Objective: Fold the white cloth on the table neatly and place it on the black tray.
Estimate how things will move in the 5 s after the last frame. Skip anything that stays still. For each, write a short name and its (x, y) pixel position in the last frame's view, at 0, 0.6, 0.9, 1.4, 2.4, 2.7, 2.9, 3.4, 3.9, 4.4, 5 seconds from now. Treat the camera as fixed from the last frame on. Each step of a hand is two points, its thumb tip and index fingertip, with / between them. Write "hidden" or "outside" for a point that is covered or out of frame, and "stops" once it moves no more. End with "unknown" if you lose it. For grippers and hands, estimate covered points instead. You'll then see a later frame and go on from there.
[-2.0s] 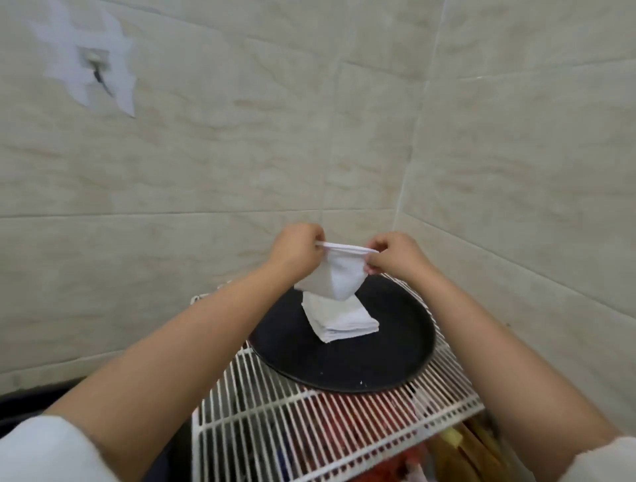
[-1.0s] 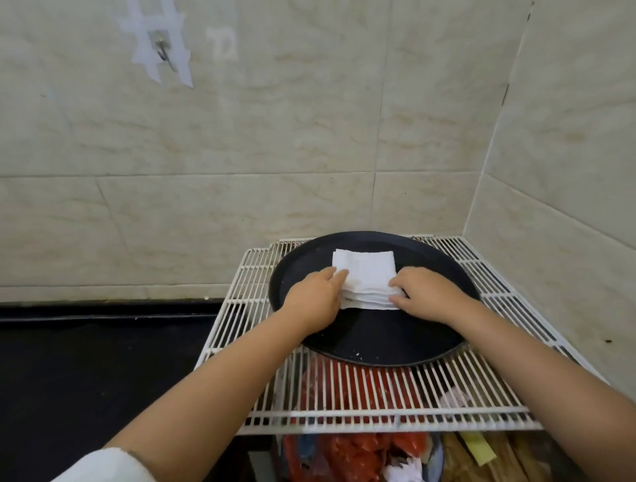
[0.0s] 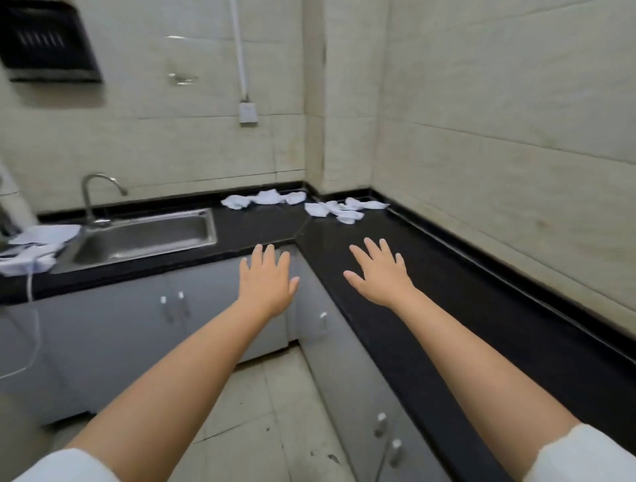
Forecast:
white cloth: (348, 216) (348, 216) (348, 216) (348, 216) (338, 225) (353, 202) (371, 186) (356, 260) (368, 269) (367, 272) (372, 266)
left hand: (296, 272)/(284, 247) (288, 199)/(284, 188) (307, 198)/(306, 192) (326, 206)/(329, 202) (323, 205)/(326, 208) (342, 182)/(340, 188) (357, 172)/(359, 176) (333, 248)/(331, 252) (370, 243)/(370, 247) (369, 247)/(370, 251) (368, 246)/(376, 248)
right hand: (346, 270)/(351, 243) (333, 199)/(337, 192) (352, 211)/(361, 209) (355, 215)/(365, 217) (354, 226)/(352, 228) (387, 195)/(389, 197) (400, 182)/(402, 186) (357, 276)/(351, 276) (396, 277)/(396, 283) (392, 278)/(396, 281) (393, 267)/(392, 272)

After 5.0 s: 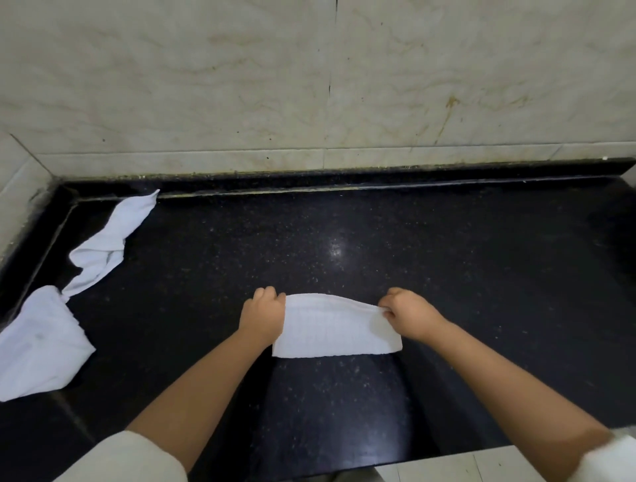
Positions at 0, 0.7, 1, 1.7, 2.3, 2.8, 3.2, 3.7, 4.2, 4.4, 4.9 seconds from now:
white cloth: (333, 327) (346, 268) (339, 339) (346, 336) (306, 339) (301, 341) (304, 341) (423, 407) outside outside outside
left hand: (275, 305)/(279, 289) (267, 285)/(267, 287) (283, 391)/(279, 400) (339, 338)/(325, 308) (215, 366)/(206, 345) (243, 381)/(248, 370) (303, 410)/(294, 385) (381, 412)/(380, 411) outside outside outside
right hand: (388, 305)/(382, 308) (420, 283)/(417, 284) (414, 383)/(408, 371) (396, 346)/(401, 350) (289, 365)/(289, 363) (283, 380)/(282, 380) (338, 382)/(327, 366) (449, 400)/(434, 395) outside outside outside

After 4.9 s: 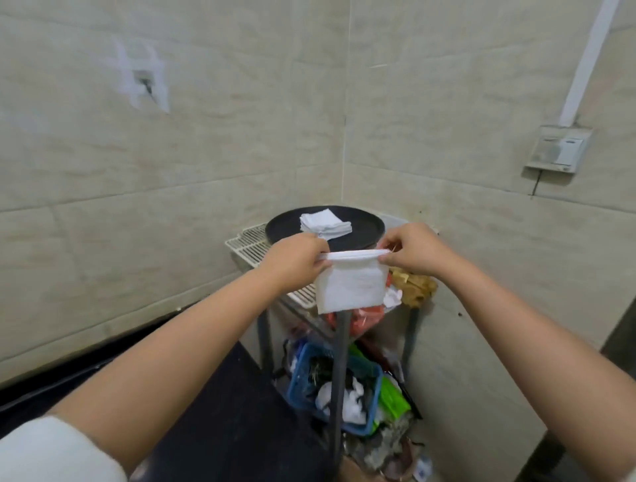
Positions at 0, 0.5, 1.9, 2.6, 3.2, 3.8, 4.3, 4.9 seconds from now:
white cloth: (352, 281) (337, 178) (334, 215) hidden hidden hidden hidden hidden
left hand: (332, 254)/(325, 250) (317, 170)/(314, 170) (123, 362)/(60, 360) unknown
right hand: (380, 257)/(374, 256) (347, 177)/(341, 178) (176, 302)/(149, 279) unknown

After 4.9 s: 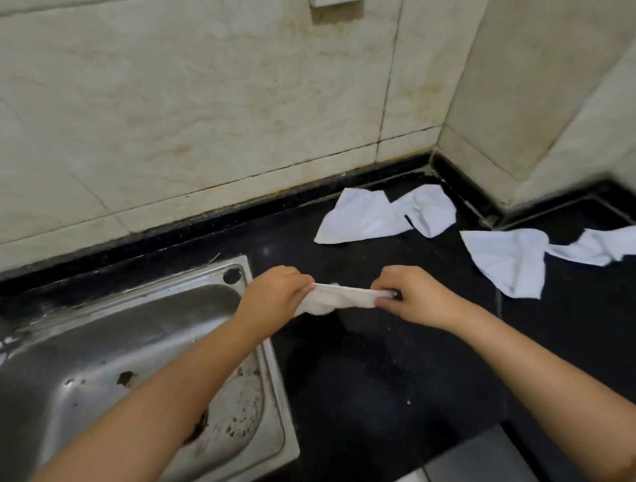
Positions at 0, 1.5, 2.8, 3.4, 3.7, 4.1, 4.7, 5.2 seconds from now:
white cloth: (336, 297) outside outside outside outside outside outside hidden
left hand: (312, 284)/(308, 296) outside outside outside outside outside outside outside
right hand: (371, 297)/(367, 294) outside outside outside outside outside outside unknown

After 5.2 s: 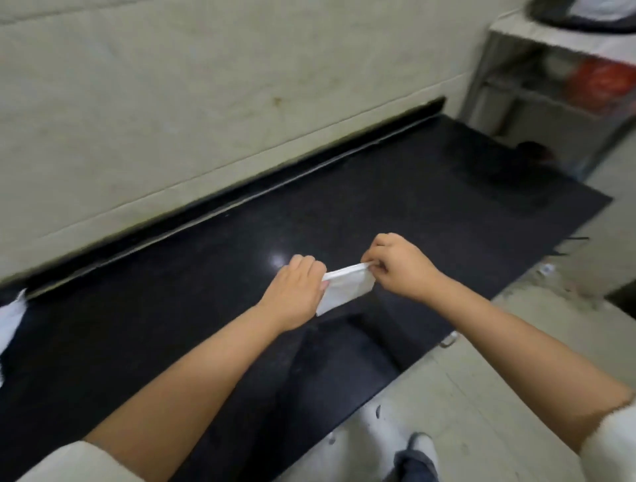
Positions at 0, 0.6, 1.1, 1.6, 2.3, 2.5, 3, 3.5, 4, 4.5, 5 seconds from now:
white cloth: (346, 286) outside outside outside outside outside outside hidden hidden hidden hidden
left hand: (324, 281)/(312, 285) outside outside outside outside outside (630, 24)/(607, 5) outside unknown
right hand: (375, 258)/(359, 257) outside outside outside outside outside outside outside/(630, 211) outside outside outside

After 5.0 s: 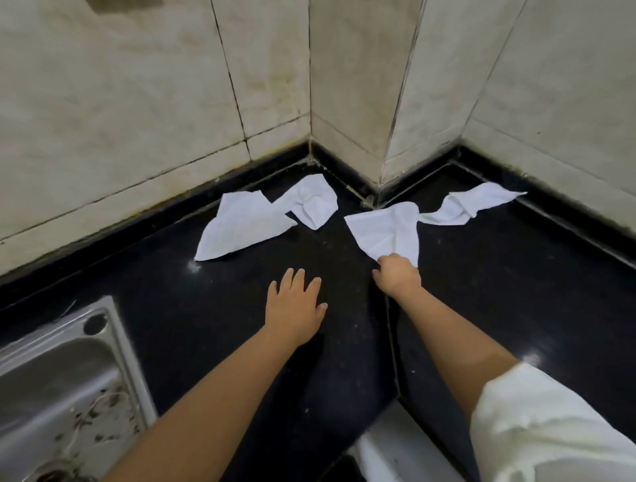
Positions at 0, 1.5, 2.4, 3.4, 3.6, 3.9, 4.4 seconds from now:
white cloth: (388, 233) (462, 352) outside outside outside outside (617, 463)
left hand: (324, 297)/(317, 269) (448, 325)/(446, 327) (616, 372)/(615, 374) outside outside (551, 433)/(535, 436) (590, 378)/(581, 380)
right hand: (376, 269)/(382, 268) (541, 386)/(537, 387) outside outside outside outside outside

